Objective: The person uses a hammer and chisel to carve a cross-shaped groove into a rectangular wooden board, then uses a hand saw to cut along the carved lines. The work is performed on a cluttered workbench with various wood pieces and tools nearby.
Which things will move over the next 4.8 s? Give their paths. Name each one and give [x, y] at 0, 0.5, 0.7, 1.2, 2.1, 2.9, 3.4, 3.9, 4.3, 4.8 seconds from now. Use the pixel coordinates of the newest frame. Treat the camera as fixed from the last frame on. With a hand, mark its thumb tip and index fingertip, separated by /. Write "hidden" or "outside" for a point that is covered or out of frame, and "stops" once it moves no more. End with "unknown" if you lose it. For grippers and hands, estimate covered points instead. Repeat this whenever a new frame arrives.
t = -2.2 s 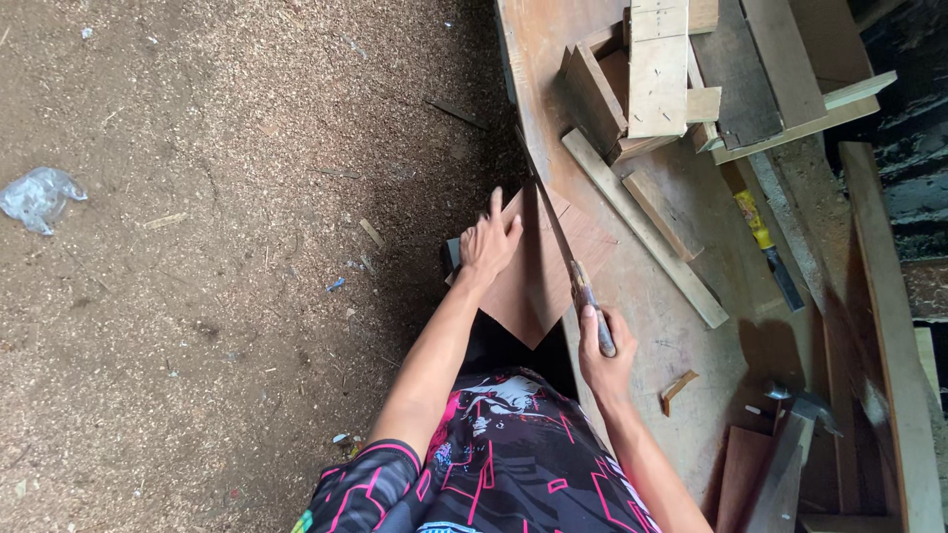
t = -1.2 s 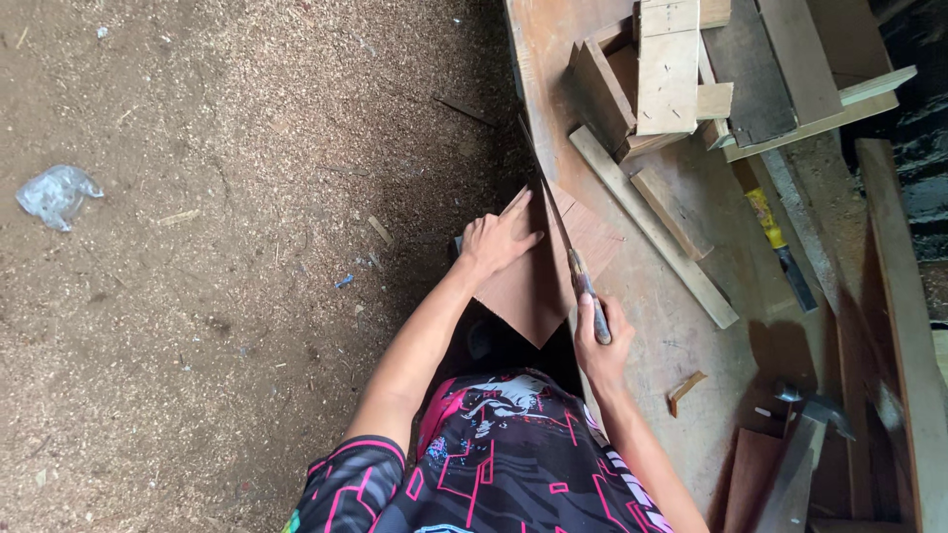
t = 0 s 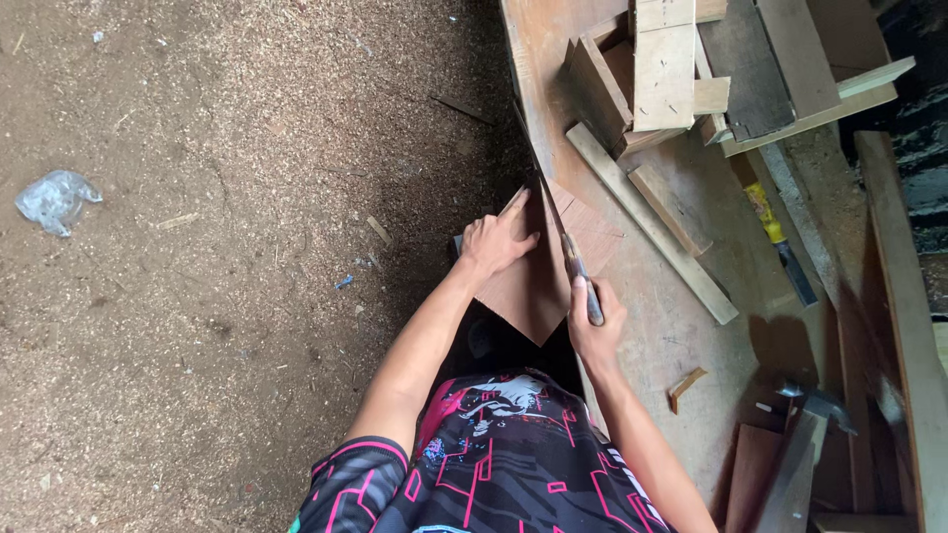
hand saw: [558, 222] [562, 231] [555, 223] [555, 220] [561, 238] [573, 273] [560, 232] [561, 220] [577, 273] [565, 239]
right hand: [580, 283]/[580, 288] [587, 287]/[586, 290] [577, 280]/[578, 282] [578, 272]/[579, 276] [585, 296]/[583, 299] [599, 337]/[598, 339] [584, 288]/[583, 294] [583, 269]/[580, 273] [603, 336]/[600, 343] [587, 295]/[585, 300]

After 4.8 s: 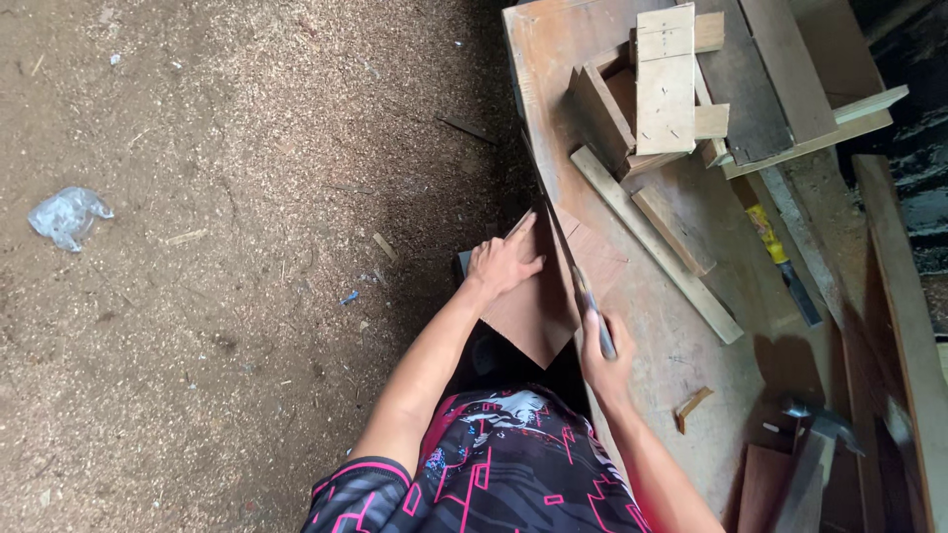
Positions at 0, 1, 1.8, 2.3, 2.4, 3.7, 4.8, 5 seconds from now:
hand saw: [572, 259] [571, 262] [564, 236] [579, 286] [576, 270] [577, 275] [582, 319] [582, 309]
right hand: [592, 314]/[589, 319] [593, 310]/[591, 318] [584, 289]/[582, 296] [604, 346]/[598, 354] [599, 323]/[592, 332] [599, 333]/[593, 343] [606, 397]/[602, 396] [609, 385]/[602, 392]

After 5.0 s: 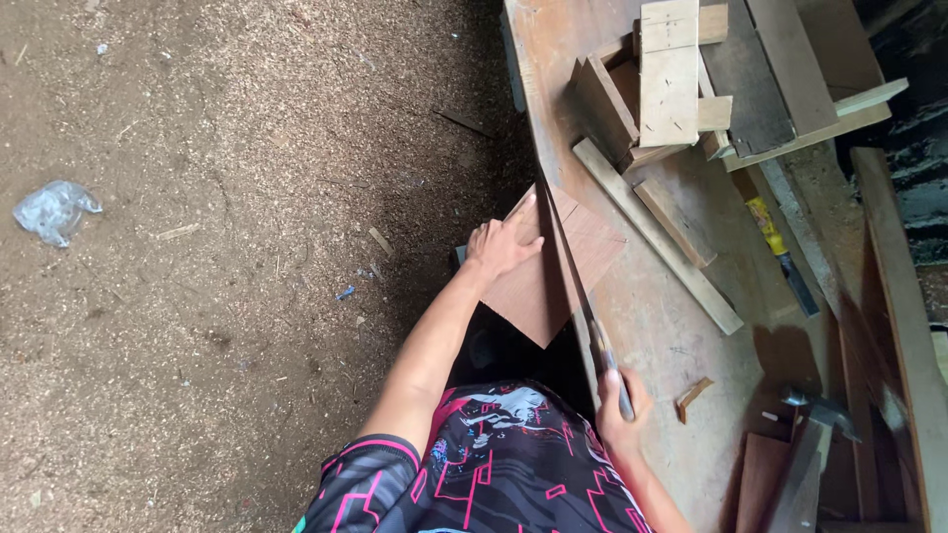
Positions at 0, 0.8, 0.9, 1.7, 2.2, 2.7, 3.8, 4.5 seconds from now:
hand saw: [584, 299] [585, 289] [582, 285] [592, 319] [593, 281] [610, 253] [582, 264] [575, 257]
right hand: [611, 375]/[604, 382] [612, 358]/[602, 368] [607, 354]/[600, 363] [621, 398]/[615, 407] [620, 357]/[611, 367] [649, 339]/[634, 345] [612, 326]/[602, 338] [601, 317]/[594, 327]

